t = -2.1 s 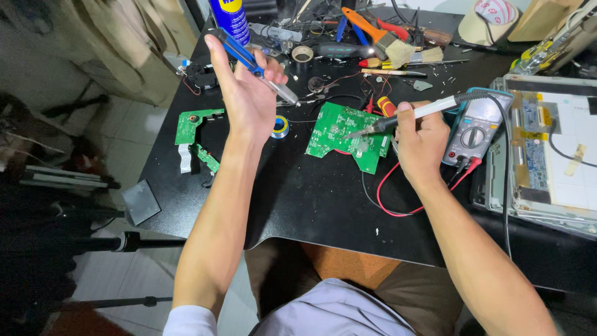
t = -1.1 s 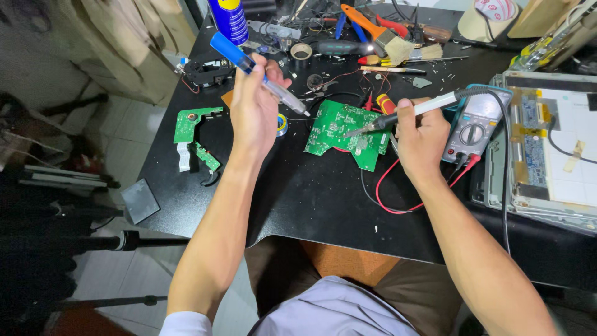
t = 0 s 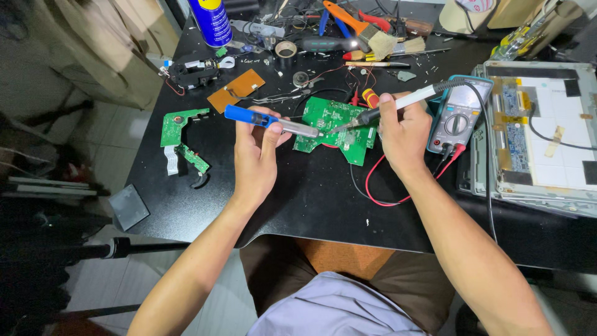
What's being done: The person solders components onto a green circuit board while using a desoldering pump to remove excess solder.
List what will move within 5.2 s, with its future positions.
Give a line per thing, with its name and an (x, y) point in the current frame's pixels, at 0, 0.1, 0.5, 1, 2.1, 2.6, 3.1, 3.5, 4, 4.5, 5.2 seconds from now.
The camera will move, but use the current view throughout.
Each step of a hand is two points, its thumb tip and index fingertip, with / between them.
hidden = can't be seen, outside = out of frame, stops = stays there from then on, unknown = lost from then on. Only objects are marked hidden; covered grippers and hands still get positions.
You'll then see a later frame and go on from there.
blue and silver desoldering pump: (274, 123) (276, 124) (282, 127) (289, 132) (243, 73) (230, 80) (242, 83) (257, 84) (275, 106) (283, 121) (289, 127)
left hand: (278, 124)/(273, 115) (279, 125)/(273, 115) (287, 130)/(279, 118) (299, 136)/(289, 128) (183, 52)/(242, 66) (207, 67)/(228, 74) (239, 72)/(242, 65) (255, 79)/(257, 66) (278, 109)/(273, 93) (292, 125)/(283, 111) (299, 131)/(289, 118)

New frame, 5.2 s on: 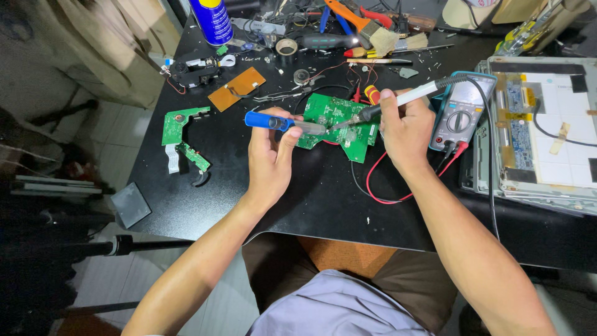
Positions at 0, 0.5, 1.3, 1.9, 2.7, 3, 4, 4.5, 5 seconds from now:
blue and silver desoldering pump: (287, 125) (294, 126) (226, 55) (237, 72) (291, 111) (290, 110) (268, 97) (271, 97) (273, 98)
white-handled soldering iron: (389, 105) (389, 104) (406, 93) (354, 113) (401, 91) (405, 88) (403, 98) (407, 95) (408, 94)
large green circuit board: (339, 123) (339, 123) (339, 123) (333, 119) (355, 90) (356, 87) (341, 57) (346, 56) (347, 55)
left hand: (297, 129)/(287, 116) (304, 129)/(293, 119) (196, 35)/(216, 19) (210, 50)/(227, 59) (319, 111)/(316, 92) (318, 105)/(317, 87) (290, 76)/(287, 64) (295, 78)/(291, 66) (296, 78)/(292, 65)
right hand: (385, 92)/(385, 103) (385, 93)/(385, 103) (408, 81)/(404, 87) (332, 154)/(344, 107) (353, 127)/(385, 96) (354, 125)/(390, 93) (404, 97)/(399, 88) (409, 93)/(399, 84) (411, 92)/(401, 82)

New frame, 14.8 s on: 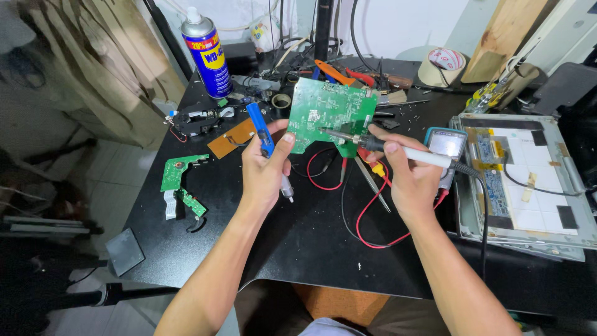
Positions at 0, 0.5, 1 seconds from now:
white-handled soldering iron: (390, 148) (382, 157) (423, 145)
right hand: (389, 145)/(379, 135) (375, 157)/(373, 148) (409, 148)/(422, 122)

